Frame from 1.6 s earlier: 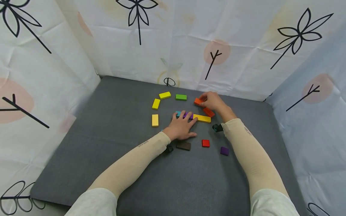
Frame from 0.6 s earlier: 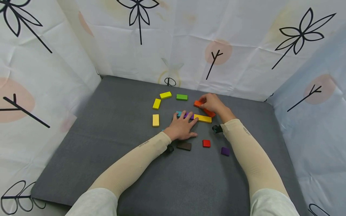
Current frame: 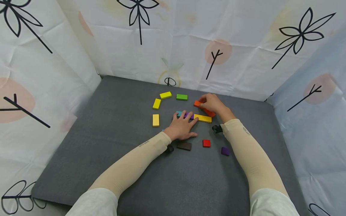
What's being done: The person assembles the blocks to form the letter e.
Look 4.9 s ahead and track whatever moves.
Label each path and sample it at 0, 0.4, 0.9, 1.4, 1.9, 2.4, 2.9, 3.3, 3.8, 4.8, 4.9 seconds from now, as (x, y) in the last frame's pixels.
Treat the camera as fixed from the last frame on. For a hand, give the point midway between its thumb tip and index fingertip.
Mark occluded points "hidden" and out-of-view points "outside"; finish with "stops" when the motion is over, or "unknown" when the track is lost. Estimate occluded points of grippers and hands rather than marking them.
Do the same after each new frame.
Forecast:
right hand: (199, 103) (201, 101) (205, 101) (205, 101) (206, 104) (206, 107) (206, 112) (200, 116) (196, 119) stops

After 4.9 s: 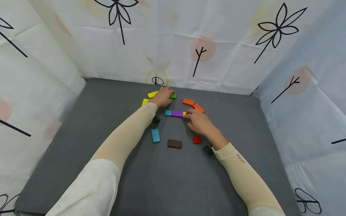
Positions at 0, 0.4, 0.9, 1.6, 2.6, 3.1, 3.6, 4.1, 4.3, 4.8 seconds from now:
green rectangular block: (172, 96) (172, 96) (174, 96) (177, 96) (179, 99) stops
left hand: (173, 96) (172, 95) (175, 95) (177, 96) (180, 99) (180, 99) (174, 94) (159, 91) (156, 91) (156, 93)

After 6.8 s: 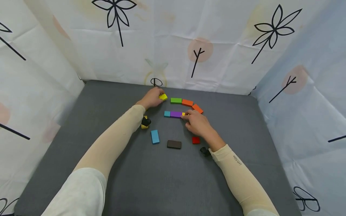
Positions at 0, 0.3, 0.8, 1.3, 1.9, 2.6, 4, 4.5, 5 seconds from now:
left hand: (162, 97) (163, 98) (165, 99) (166, 101) (166, 102) (167, 102) (142, 99) (142, 104) (143, 105)

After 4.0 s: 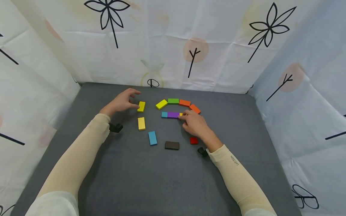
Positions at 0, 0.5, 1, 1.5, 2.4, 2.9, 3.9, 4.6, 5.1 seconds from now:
bright yellow block: (141, 107) (141, 107) (141, 107) (141, 107) (147, 108) (150, 110) (157, 113) stops
left hand: (139, 100) (139, 105) (140, 106) (140, 106) (146, 108) (150, 110) (156, 113) stops

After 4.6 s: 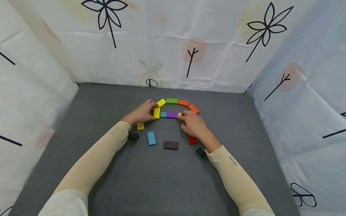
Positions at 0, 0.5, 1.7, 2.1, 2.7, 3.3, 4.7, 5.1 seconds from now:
pale yellow block: (140, 125) (140, 125) (140, 125) (140, 125) (140, 125) (140, 123) (149, 122) (153, 123)
left hand: (156, 114) (156, 114) (148, 112) (137, 117) (138, 123) (138, 124) (147, 122) (151, 123)

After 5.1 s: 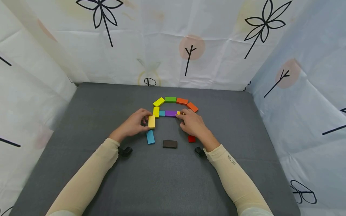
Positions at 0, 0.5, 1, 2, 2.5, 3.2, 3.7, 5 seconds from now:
left hand: (150, 122) (153, 123) (153, 123) (156, 124) (156, 125) (156, 124) (157, 124) (148, 136)

